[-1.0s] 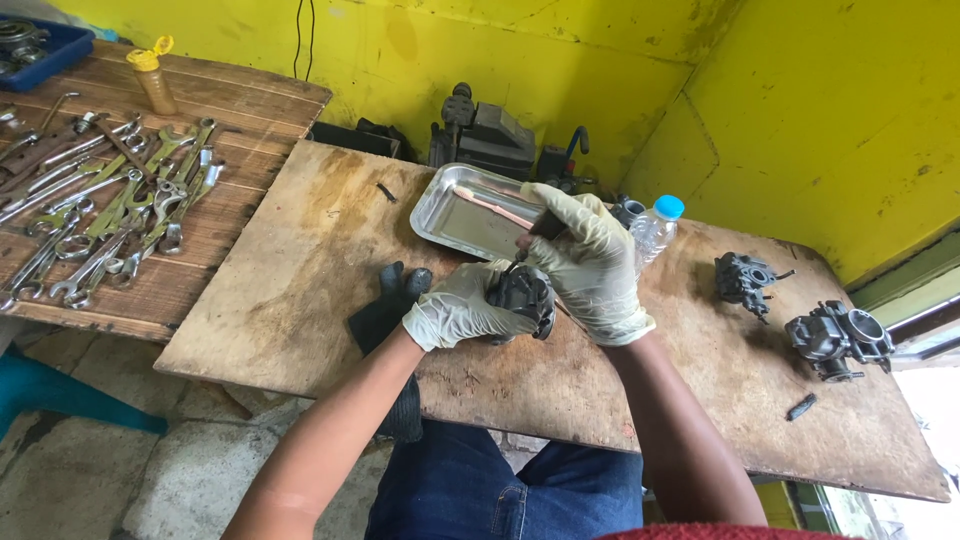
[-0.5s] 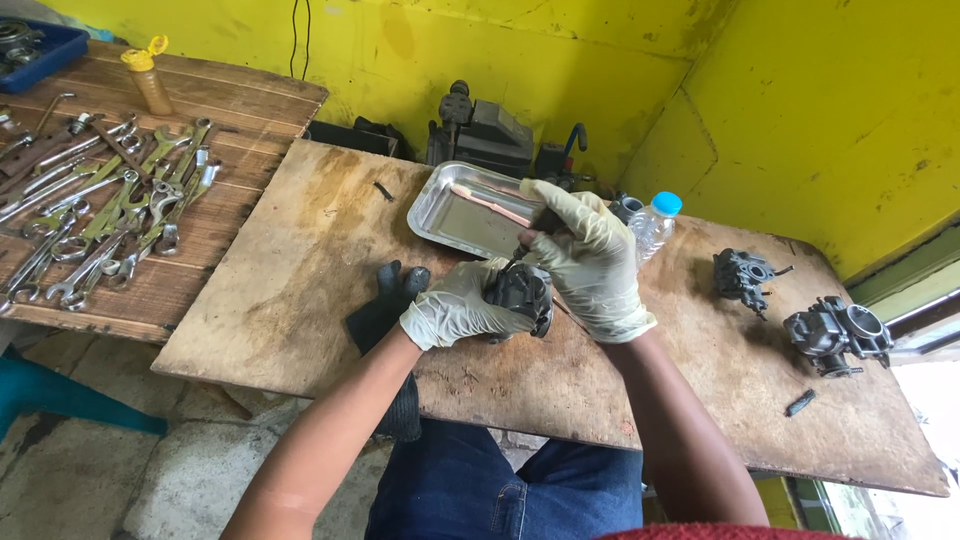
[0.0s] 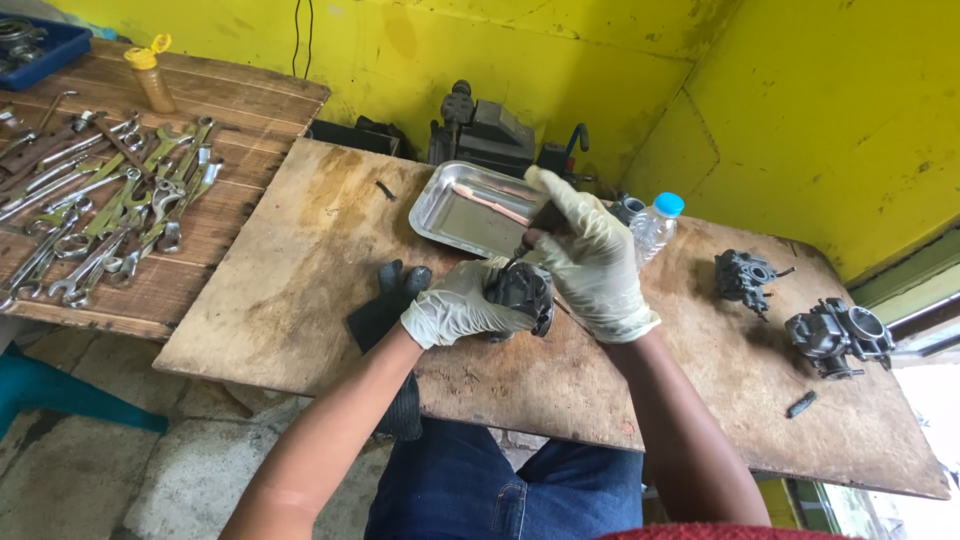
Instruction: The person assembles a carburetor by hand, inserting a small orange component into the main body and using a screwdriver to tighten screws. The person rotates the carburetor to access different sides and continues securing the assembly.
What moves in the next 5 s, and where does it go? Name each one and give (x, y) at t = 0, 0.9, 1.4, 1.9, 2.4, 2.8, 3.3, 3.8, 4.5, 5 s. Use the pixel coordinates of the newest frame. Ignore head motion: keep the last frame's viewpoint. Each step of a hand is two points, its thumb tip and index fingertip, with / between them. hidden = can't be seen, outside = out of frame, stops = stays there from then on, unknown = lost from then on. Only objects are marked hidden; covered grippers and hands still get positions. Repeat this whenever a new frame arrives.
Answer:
dark-handled screwdriver: (538, 231) (537, 231) (534, 229) (533, 232) (567, 222) (618, 290) (606, 292) (589, 293) (588, 300) (588, 303)
right hand: (518, 232)/(536, 172) (520, 232)/(536, 184) (514, 233)/(530, 179) (514, 236)/(526, 185) (561, 212)/(585, 163) (628, 274)/(657, 232) (604, 278)/(629, 235) (584, 285)/(600, 242) (577, 301)/(598, 255) (579, 305)/(604, 267)

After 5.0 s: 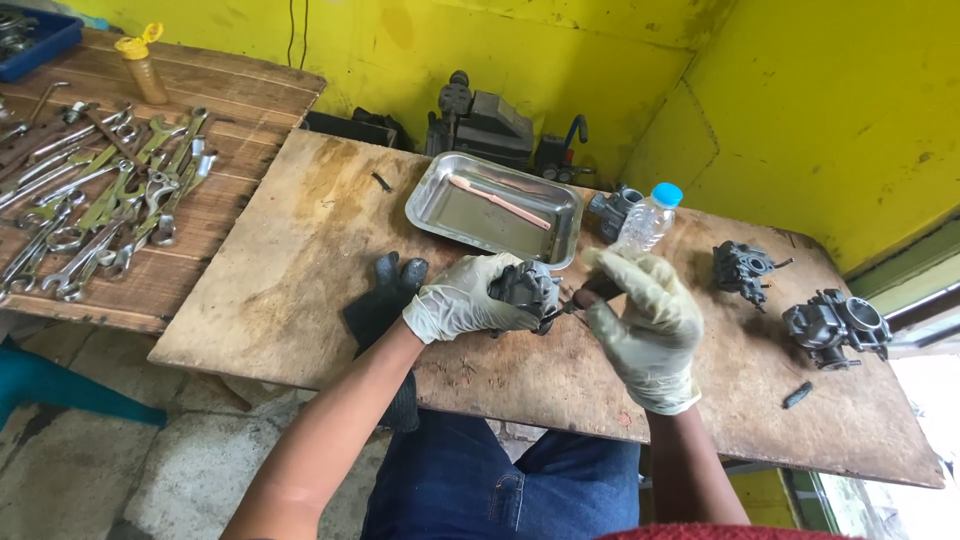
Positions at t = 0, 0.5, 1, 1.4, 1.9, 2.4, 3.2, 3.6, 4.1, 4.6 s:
dark-handled screwdriver: (588, 293) (590, 288) (591, 287) (591, 295) (600, 298) (603, 305) (598, 253) (577, 249) (565, 243) (557, 232)
right hand: (578, 294)/(604, 256) (571, 284)/(594, 243) (578, 287)/(604, 235) (577, 296)/(601, 247) (602, 297)/(614, 257) (585, 302)/(610, 265) (589, 247)/(622, 206) (567, 247)/(597, 204) (548, 238)/(568, 194) (552, 231)/(556, 187)

